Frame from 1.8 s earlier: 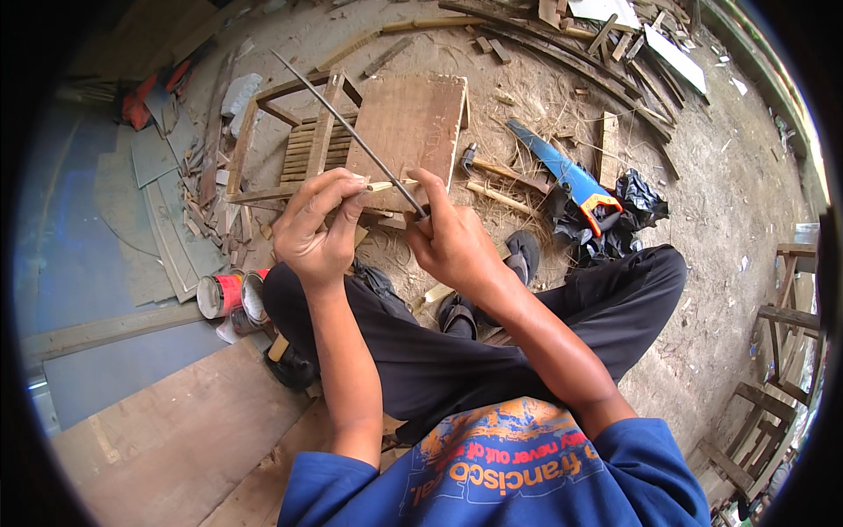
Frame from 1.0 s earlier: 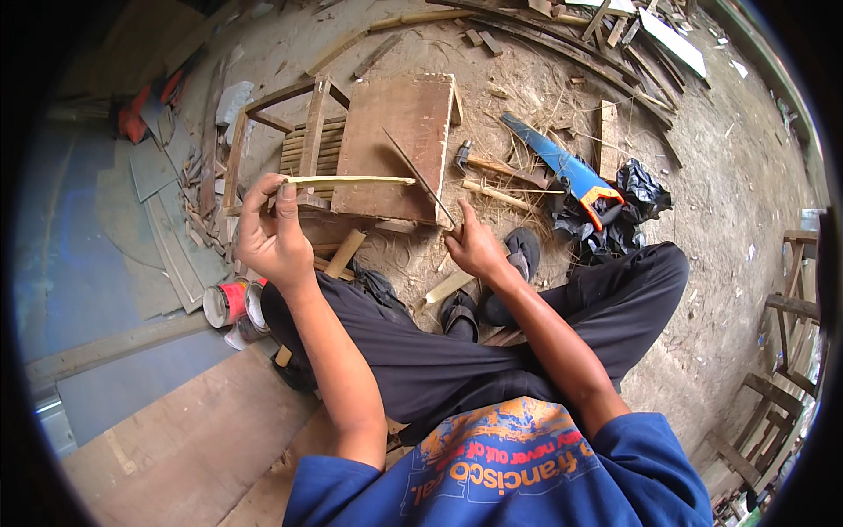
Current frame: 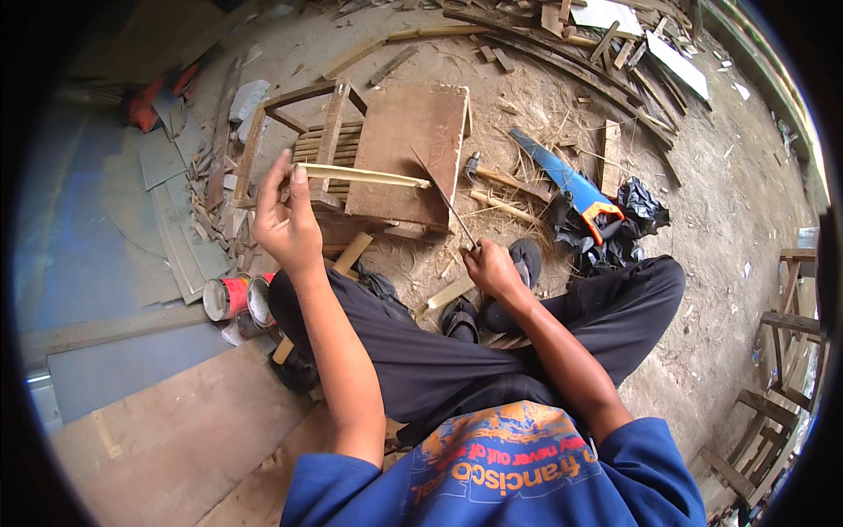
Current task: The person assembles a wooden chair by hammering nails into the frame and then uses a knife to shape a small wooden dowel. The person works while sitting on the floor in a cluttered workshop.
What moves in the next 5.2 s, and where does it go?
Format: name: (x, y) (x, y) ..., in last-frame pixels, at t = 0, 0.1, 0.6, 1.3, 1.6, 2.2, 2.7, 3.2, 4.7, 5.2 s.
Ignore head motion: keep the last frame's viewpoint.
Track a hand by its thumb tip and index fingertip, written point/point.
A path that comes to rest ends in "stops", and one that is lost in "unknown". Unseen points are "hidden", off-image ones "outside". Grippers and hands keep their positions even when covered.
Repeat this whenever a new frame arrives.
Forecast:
long-bladed knife: (448, 204) (442, 198) (337, 172) (366, 176) (347, 184) (349, 188) (360, 191) (382, 205) (433, 203) (436, 199)
left hand: (298, 172)/(291, 160) (298, 171)/(292, 160) (328, 180)/(313, 173) (328, 187)/(312, 180) (311, 184)/(301, 175) (322, 194)/(311, 182) (320, 192)/(309, 180) (311, 191)/(298, 181) (305, 187)/(294, 177) (316, 173)/(305, 163)
right hand: (464, 252)/(480, 258) (454, 250)/(473, 258) (382, 254)/(400, 245) (405, 252)/(422, 245) (399, 255)/(414, 248) (409, 261)/(426, 257) (422, 257)/(439, 256) (432, 261)/(448, 257) (464, 259)/(475, 256) (462, 254)/(474, 250)

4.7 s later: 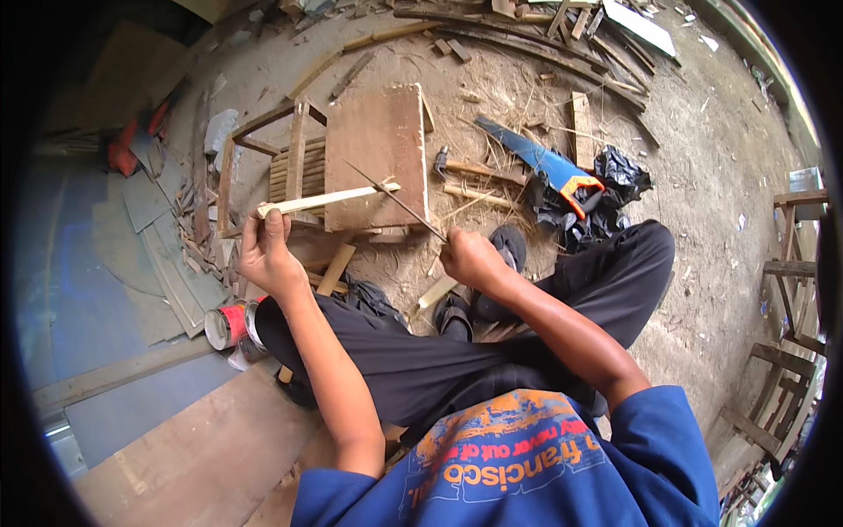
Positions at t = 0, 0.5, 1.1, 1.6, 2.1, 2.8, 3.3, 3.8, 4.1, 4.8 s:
long-bladed knife: (402, 206) (404, 201) (402, 196) (388, 199) (463, 171) (571, 88) (584, 66) (577, 70) (464, 93) (457, 86)
pale bamboo strip: (328, 199) (329, 188) (327, 180) (328, 179) (335, 175) (466, 228) (494, 210) (510, 226) (462, 252) (459, 250)
left hand: (272, 213)/(261, 205) (279, 198)/(268, 190) (280, 186)/(267, 177) (279, 185)/(268, 178) (257, 194)/(247, 201) (375, 197)/(380, 172) (482, 208)/(473, 218) (458, 190)/(457, 175) (465, 194)/(466, 180) (375, 166)/(380, 165)
right hand: (441, 256)/(451, 251) (438, 251)/(450, 245) (427, 248)/(446, 245) (435, 252)/(451, 250) (451, 220)/(453, 237) (525, 145)/(526, 151) (546, 140)/(553, 136) (548, 157)/(556, 151) (478, 200)/(479, 183) (472, 199)/(473, 181)

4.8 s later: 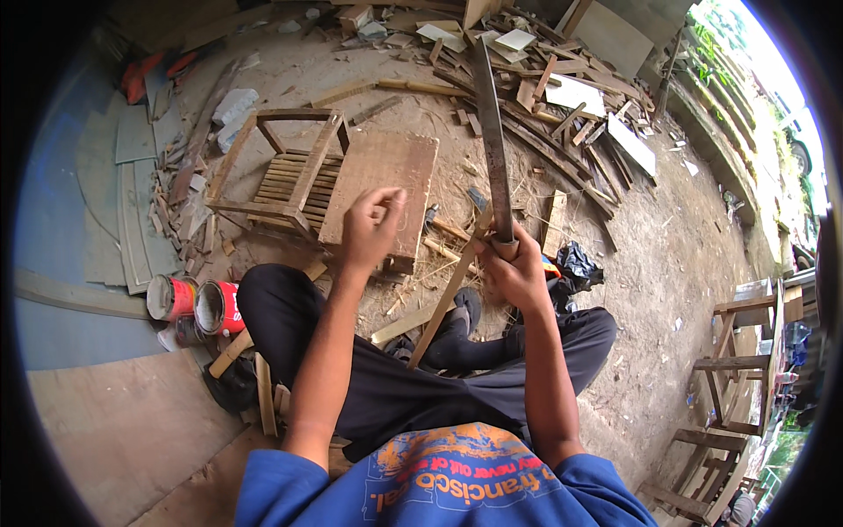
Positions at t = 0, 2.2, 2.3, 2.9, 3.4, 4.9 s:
long-bladed knife: (497, 158) (359, 238) (365, 241) (389, 242) (398, 251) (396, 249)
pale bamboo strip: (452, 287) (350, 226) (348, 226) (349, 220) (347, 217) (336, 214)
left hand: (404, 196)/(404, 197) (325, 220)/(316, 214) (323, 218)/(314, 213) (323, 213)/(310, 204) (320, 208)/(310, 201) (305, 202)/(296, 199)
right hand: (476, 248)/(480, 235) (400, 298)/(399, 285) (400, 299)/(399, 287) (419, 292)/(423, 282) (424, 297)/(426, 292) (415, 299)/(421, 298)

